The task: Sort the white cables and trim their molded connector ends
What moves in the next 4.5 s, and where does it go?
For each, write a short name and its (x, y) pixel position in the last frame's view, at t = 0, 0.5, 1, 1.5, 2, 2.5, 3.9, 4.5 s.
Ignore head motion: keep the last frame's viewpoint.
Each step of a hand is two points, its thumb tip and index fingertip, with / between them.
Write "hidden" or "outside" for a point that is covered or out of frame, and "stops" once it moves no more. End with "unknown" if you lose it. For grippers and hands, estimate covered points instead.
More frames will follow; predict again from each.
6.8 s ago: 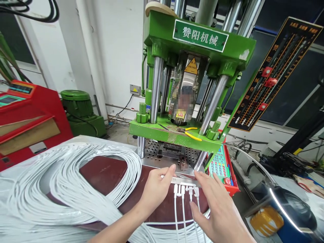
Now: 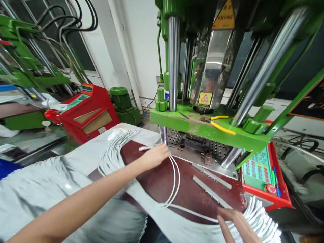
flat metal connector-holding bar: (212, 192) (212, 192) (212, 192) (203, 182) (209, 179) (205, 176) (207, 178) (207, 178)
pair of white cables: (177, 177) (164, 180) (160, 169) (168, 167) stops
bunch of four white cables: hidden hidden hidden hidden hidden (191, 197) (209, 200) (212, 194)
left hand: (165, 155)/(168, 155) (150, 150)/(154, 149) (146, 145)/(151, 145) (165, 162)/(171, 160) (178, 198)/(173, 198) (183, 199)/(178, 198) (204, 215)/(201, 213) (209, 211)/(203, 209)

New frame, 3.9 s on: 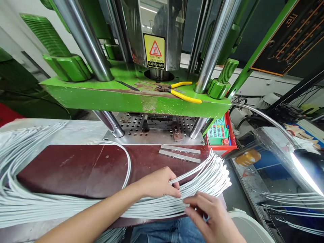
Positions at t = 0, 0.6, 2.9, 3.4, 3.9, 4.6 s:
flat metal connector-holding bar: (180, 157) (180, 157) (180, 157) (180, 157) (180, 157) (198, 154)
bunch of four white cables: (182, 178) (184, 173) hidden (213, 196) (191, 196) (190, 197)
right hand: (188, 209)/(183, 206) (181, 182)/(182, 185) (232, 186)/(217, 174) (203, 196)/(197, 180) (182, 170)/(180, 163) (201, 163)/(197, 155)

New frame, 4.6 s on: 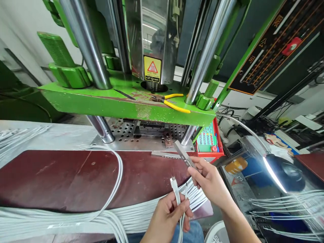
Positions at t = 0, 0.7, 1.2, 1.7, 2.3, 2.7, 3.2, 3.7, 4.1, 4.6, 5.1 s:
flat metal connector-holding bar: (186, 159) (195, 180) (192, 180) (190, 178) (199, 177) (196, 176) (193, 177) (193, 175) (192, 177) (190, 179) (190, 179)
bunch of four white cables: (178, 200) (188, 205) (186, 205) (184, 204) (187, 206) (187, 204) (183, 204) (188, 204) (186, 206) (185, 206) (185, 208)
left hand: (191, 197)/(190, 209) (199, 203)/(195, 220) (198, 205)/(194, 218) (197, 202)/(193, 216) (191, 192)/(191, 193) (198, 205)/(190, 210) (194, 206)/(185, 212) (190, 195)/(187, 204) (187, 197)/(186, 205) (184, 197)/(184, 207) (189, 197)/(187, 207)
right hand: (189, 167)/(186, 160) (198, 177)/(188, 171) (197, 178)/(187, 171) (193, 178)/(184, 172) (202, 175)/(191, 170) (200, 174)/(190, 169) (198, 178)/(189, 171) (198, 178)/(190, 171) (197, 179)/(188, 172) (195, 180)/(186, 174) (195, 182)/(187, 176)

